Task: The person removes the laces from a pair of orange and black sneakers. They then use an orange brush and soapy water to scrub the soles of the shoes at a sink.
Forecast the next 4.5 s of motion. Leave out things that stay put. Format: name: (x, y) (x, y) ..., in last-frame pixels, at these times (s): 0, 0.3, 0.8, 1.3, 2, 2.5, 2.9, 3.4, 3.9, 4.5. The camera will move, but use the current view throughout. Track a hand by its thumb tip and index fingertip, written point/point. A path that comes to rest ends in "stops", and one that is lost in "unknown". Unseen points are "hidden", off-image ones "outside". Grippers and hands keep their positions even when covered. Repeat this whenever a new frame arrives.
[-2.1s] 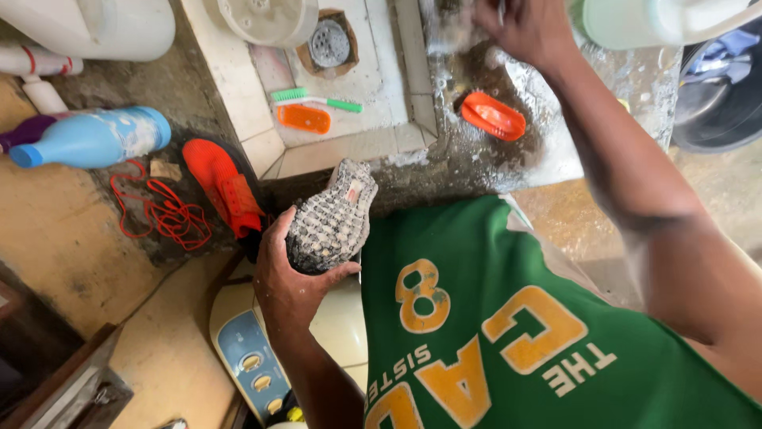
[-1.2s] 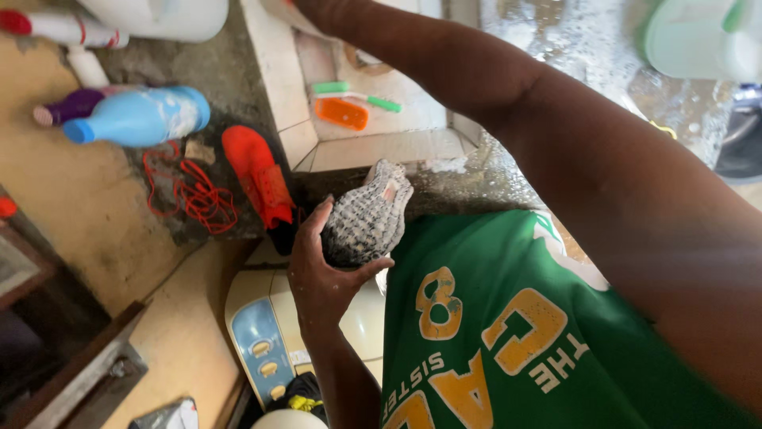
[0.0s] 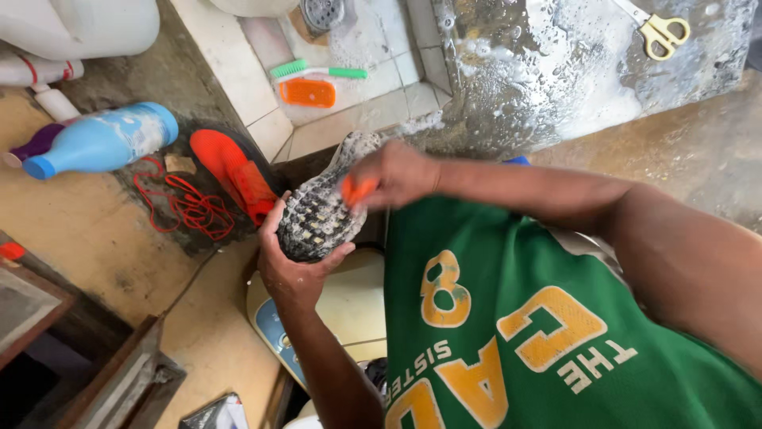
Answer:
sneaker with soapy black studded sole: (327, 205) (325, 203) (338, 214) (329, 206) (332, 213) (335, 190) (334, 198) (322, 173) (341, 181) (335, 165)
orange scrub brush with handle: (358, 188) (359, 203) (352, 161) (325, 174) (317, 191) (322, 212) (366, 186) (341, 217) (345, 200) (358, 200)
left hand: (354, 243)/(281, 199) (352, 243)/(279, 201) (361, 253)/(297, 203) (357, 243)/(284, 202) (353, 244)/(286, 199) (355, 241)/(287, 192) (361, 240)/(290, 186) (342, 217)/(278, 174) (392, 220)/(326, 158) (378, 198)/(306, 150)
right hand: (351, 217)/(351, 198) (361, 232)/(353, 209) (327, 187)/(328, 169) (329, 180)/(326, 165) (335, 209)/(335, 197) (323, 236)/(313, 218) (360, 214)/(356, 197) (357, 227)/(356, 208) (342, 233)/(341, 204) (355, 225)/(348, 193)

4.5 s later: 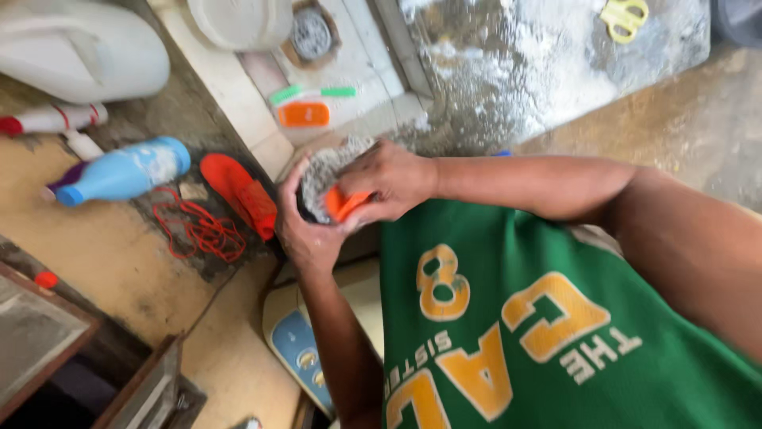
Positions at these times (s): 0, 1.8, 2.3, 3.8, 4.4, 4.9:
sneaker with soapy black studded sole: (327, 174) (321, 197) (294, 180) hidden (281, 181) (322, 185)
orange scrub brush with handle: (345, 201) hidden (301, 173) (306, 198) (301, 174) (267, 41)
left hand: (369, 203)/(300, 161) (351, 229)/(285, 180) (334, 191)/(283, 153) (347, 207)/(301, 155) (331, 198)/(289, 144) (342, 228)/(287, 167)

